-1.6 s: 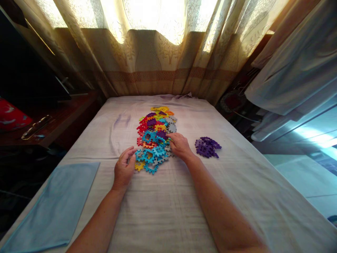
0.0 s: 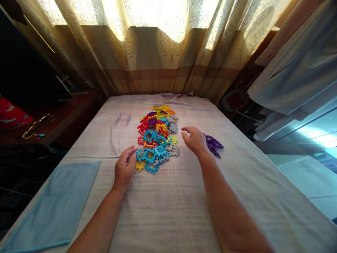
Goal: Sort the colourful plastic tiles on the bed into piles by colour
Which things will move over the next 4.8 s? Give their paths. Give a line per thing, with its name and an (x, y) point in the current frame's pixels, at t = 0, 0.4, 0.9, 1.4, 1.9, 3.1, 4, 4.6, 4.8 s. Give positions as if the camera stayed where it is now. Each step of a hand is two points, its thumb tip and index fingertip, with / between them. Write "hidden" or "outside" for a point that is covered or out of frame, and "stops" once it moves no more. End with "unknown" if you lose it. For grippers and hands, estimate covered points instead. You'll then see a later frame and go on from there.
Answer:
purple plastic tile: hidden hidden (150, 132) (150, 132) (201, 132) hidden hidden hidden hidden
purple square tile: (153, 122) (153, 122) (153, 122) (153, 122) (153, 122) (151, 123) (208, 139) hidden hidden
pile of purple tiles: (213, 145) (213, 145) (213, 145) (213, 145) (213, 145) (213, 145) (213, 145) (201, 130) (200, 122)
right hand: (183, 133)/(181, 130) (155, 132)/(154, 129) (156, 130)/(159, 138) (152, 135)/(151, 135) (198, 134)/(200, 135) (154, 127)/(152, 123) (213, 136)/(212, 133) (194, 135)/(201, 125) (192, 125)/(199, 118)

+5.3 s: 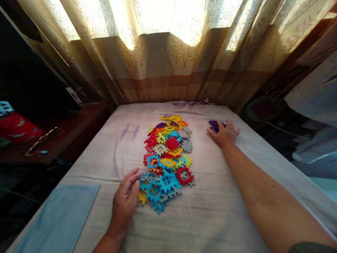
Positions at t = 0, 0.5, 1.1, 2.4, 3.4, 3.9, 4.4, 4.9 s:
purple plastic tile: (174, 124) (174, 124) (177, 126) (217, 126) hidden hidden hidden hidden
purple square tile: (161, 126) (161, 126) (161, 126) (161, 126) (158, 127) (177, 116) (221, 127) hidden
left hand: (138, 182)/(141, 176) (133, 176)/(135, 169) (129, 152)/(131, 147) stops
right hand: (209, 128)/(217, 123) (201, 142)/(200, 136) (181, 127)/(180, 122) (215, 129)/(215, 127) (158, 129)/(161, 128) (181, 116)/(180, 119) (230, 129)/(226, 131) (200, 121)/(199, 118)

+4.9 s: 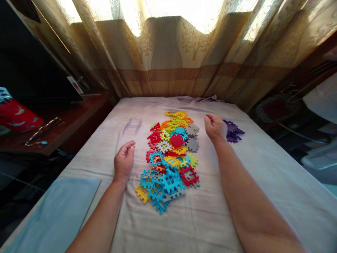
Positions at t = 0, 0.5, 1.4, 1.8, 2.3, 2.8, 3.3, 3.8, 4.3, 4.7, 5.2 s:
pile of mixed-colour tiles: (171, 157) (171, 157) (169, 161) (165, 164) (164, 164) (165, 162) (167, 157) stops
blue square frame tile: hidden hidden hidden hidden hidden hidden hidden (216, 207) (243, 188) (248, 199) (248, 199)
left hand: (133, 146)/(134, 142) (132, 147)/(134, 143) (132, 147)/(135, 144) (133, 146)/(135, 143) (136, 146)/(137, 142) (164, 201)/(164, 180) (159, 192)/(156, 173) (158, 193)/(157, 174) (157, 192)/(156, 175) (156, 192)/(157, 175) (155, 192)/(159, 179)
right hand: (207, 117)/(205, 115) (169, 122)/(169, 121) (162, 116)/(164, 114) (160, 135)/(160, 133) (154, 214)/(151, 183) (193, 185)/(186, 176) (169, 194)/(167, 183) (198, 179)/(191, 169) (237, 168)/(234, 164) (225, 171)/(222, 163) (194, 177)/(196, 184)

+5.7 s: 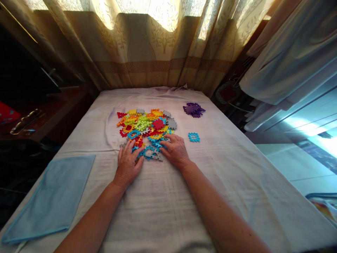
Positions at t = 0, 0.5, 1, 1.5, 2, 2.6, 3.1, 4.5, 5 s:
blue open frame tile: (165, 140) (186, 130) (195, 134) (195, 134) (195, 134) (195, 134) hidden hidden hidden
blue plastic tile: hidden (163, 148) (163, 148) (163, 148) (163, 149) (162, 149) (195, 134) (194, 136) hidden
blue square frame tile: hidden (150, 152) (150, 152) (150, 152) (151, 153) (149, 159) (150, 160) (148, 160) (177, 135)
left hand: (141, 156)/(143, 148) (141, 156)/(143, 149) (142, 157)/(143, 149) (148, 162)/(153, 155) (149, 163)/(150, 161) (149, 162)/(147, 163) (149, 164)/(151, 161) (122, 147)/(123, 148) (124, 148)/(125, 148)
right hand: (160, 148)/(159, 144) (190, 131)/(188, 128) (199, 136)/(198, 134) (176, 140)/(174, 138) (163, 154)/(161, 146) (162, 154)/(162, 145) (192, 137)/(197, 133) (151, 165)/(148, 155) (179, 140)/(178, 133)

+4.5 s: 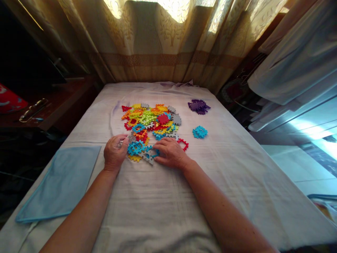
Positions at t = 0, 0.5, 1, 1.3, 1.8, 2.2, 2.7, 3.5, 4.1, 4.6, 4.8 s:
blue square frame tile: (153, 153) (182, 130) (203, 130) (203, 131) (203, 131) (203, 131) hidden hidden hidden hidden hidden
blue open frame tile: (137, 148) (138, 148) (146, 149) (149, 149) (149, 150) (153, 142) (215, 127) (207, 130) (208, 131) hidden hidden
left hand: (127, 139)/(128, 140) (130, 140)/(130, 140) (137, 143)/(137, 141) (125, 138)/(128, 135) (121, 136)/(123, 133) stops
right hand: (155, 158)/(152, 149) (183, 135)/(183, 128) (202, 131)/(202, 128) (179, 133)/(176, 133) (146, 158)/(148, 145) (152, 149)/(153, 138) (210, 128)/(216, 125) (210, 130)/(214, 128) (173, 134)/(171, 130) (144, 160)/(143, 152) (144, 157)/(144, 153)

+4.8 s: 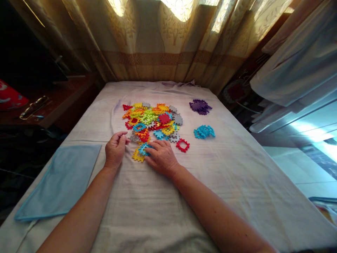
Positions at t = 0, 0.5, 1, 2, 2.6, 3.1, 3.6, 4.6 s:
blue square window tile: (145, 149) (184, 124) (201, 130) hidden hidden hidden hidden hidden
blue plastic tile: (163, 138) (163, 138) (163, 138) (162, 139) (163, 144) (164, 144) (198, 127) hidden
right hand: (145, 157)/(144, 152) (192, 125)/(188, 124) (210, 126)/(207, 128) (163, 143)/(162, 142) (164, 149)/(163, 146) (164, 150)/(164, 145) (197, 130)/(199, 126) (190, 128)/(187, 126)

